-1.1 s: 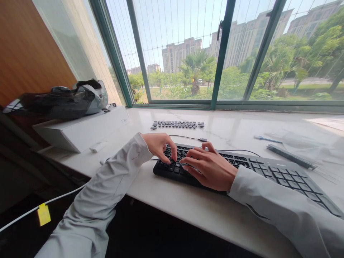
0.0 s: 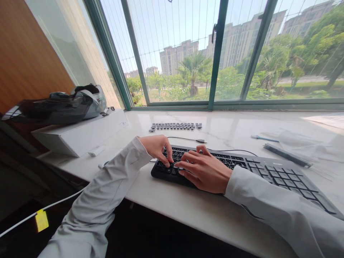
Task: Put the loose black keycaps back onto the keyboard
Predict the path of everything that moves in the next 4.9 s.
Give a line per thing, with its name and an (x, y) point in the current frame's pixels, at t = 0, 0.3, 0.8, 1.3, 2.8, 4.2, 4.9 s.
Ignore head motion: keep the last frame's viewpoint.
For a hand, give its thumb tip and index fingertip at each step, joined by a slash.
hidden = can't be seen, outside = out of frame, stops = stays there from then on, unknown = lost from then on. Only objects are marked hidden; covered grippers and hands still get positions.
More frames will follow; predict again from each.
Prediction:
black keycap: (152, 130) (152, 130) (152, 130) (152, 130) (154, 132) (164, 163) (163, 162)
left hand: (170, 167)/(172, 162) (170, 167)/(173, 163) (171, 168)/(173, 163) (169, 171)/(170, 159) (153, 132)/(153, 131) (161, 165)/(165, 161) (162, 165)/(163, 160)

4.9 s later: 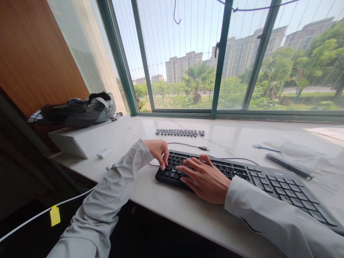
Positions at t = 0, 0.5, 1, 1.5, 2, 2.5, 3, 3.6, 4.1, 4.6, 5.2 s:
left hand: (165, 170)/(167, 165) (165, 171)/(167, 166) (165, 168)/(167, 164) (165, 169)/(167, 165) (166, 169)/(167, 165) (165, 170)/(164, 158) (167, 161)/(164, 153) (152, 139)/(152, 137) (151, 140)/(152, 138) (151, 139)/(153, 139) (171, 134)/(171, 134)
right hand: (183, 178)/(176, 170) (174, 176)/(168, 169) (175, 176)/(167, 167) (175, 176)/(167, 168) (175, 176)/(168, 169) (172, 175)/(169, 171) (176, 171)/(170, 165) (173, 176)/(168, 169) (189, 164)/(187, 162) (275, 149)/(274, 151) (266, 153)/(270, 161)

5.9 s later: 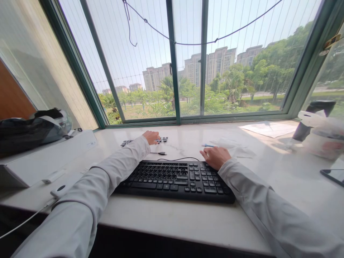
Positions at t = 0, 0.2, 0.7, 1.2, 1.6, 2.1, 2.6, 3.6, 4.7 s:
black keycap: hidden hidden hidden (160, 140) (169, 161) (173, 171) (174, 176) stops
left hand: (158, 143)/(160, 141) (158, 143)/(160, 141) (159, 144)/(159, 143) (161, 142)/(162, 141) (172, 167)/(173, 160) (173, 175)/(175, 170) (174, 178)/(176, 174) stops
right hand: (201, 151)/(206, 157) (201, 152)/(206, 157) (201, 152)/(206, 158) (201, 152)/(206, 158) (187, 154)/(193, 158) (179, 166)/(182, 169) (180, 166)/(183, 170) (181, 166)/(184, 169) (178, 178)/(180, 183)

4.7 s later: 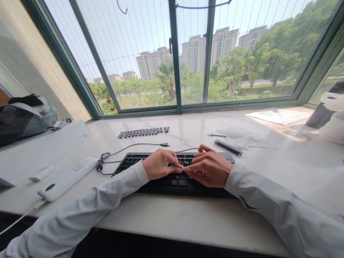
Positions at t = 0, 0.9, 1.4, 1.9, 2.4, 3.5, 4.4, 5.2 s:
black keycap: hidden hidden hidden hidden hidden (170, 159) (175, 169) (176, 171)
left hand: (183, 172)/(185, 169) (176, 158)/(176, 155) (148, 137)/(147, 138) (157, 134)/(156, 134) (157, 132)/(156, 135) (172, 162)/(175, 158) (176, 171)/(178, 165) (178, 173)/(179, 168)
right hand: (188, 173)/(190, 177) (187, 171)/(181, 174) (187, 173)/(183, 176) (192, 167)/(187, 168) (191, 167)/(188, 169) (188, 169)/(183, 171) (187, 171)/(184, 172) (186, 172)/(181, 174)

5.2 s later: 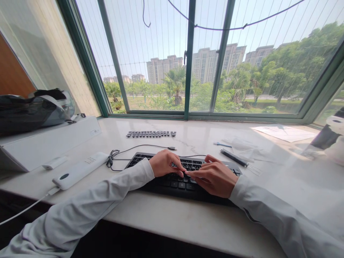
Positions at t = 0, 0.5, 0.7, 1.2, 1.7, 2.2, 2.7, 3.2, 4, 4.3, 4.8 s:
left hand: (185, 177)/(187, 172) (185, 177)/(186, 171) (185, 177)/(186, 173) (185, 175)/(187, 173) (182, 176)/(186, 174) (183, 175)/(187, 174) (182, 173)/(186, 172) (157, 141)/(157, 140) (160, 136)/(159, 134) (161, 137)/(160, 136) (161, 138)/(159, 137)

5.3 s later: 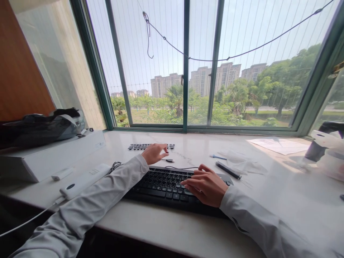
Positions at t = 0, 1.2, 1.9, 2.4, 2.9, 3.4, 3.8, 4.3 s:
black keycap: (167, 152) (174, 179) (174, 185) stops
left hand: (168, 154)/(166, 152) (172, 183)/(176, 177) (174, 186)/(178, 183) (175, 189)/(179, 182) (175, 187)/(176, 182) stops
right hand: (187, 186)/(182, 187) (187, 187)/(180, 185) (186, 187)/(181, 188) (183, 190)/(176, 187) (181, 188)/(173, 185) (179, 188)/(173, 187) (178, 187)/(179, 192) (177, 185)/(185, 191)

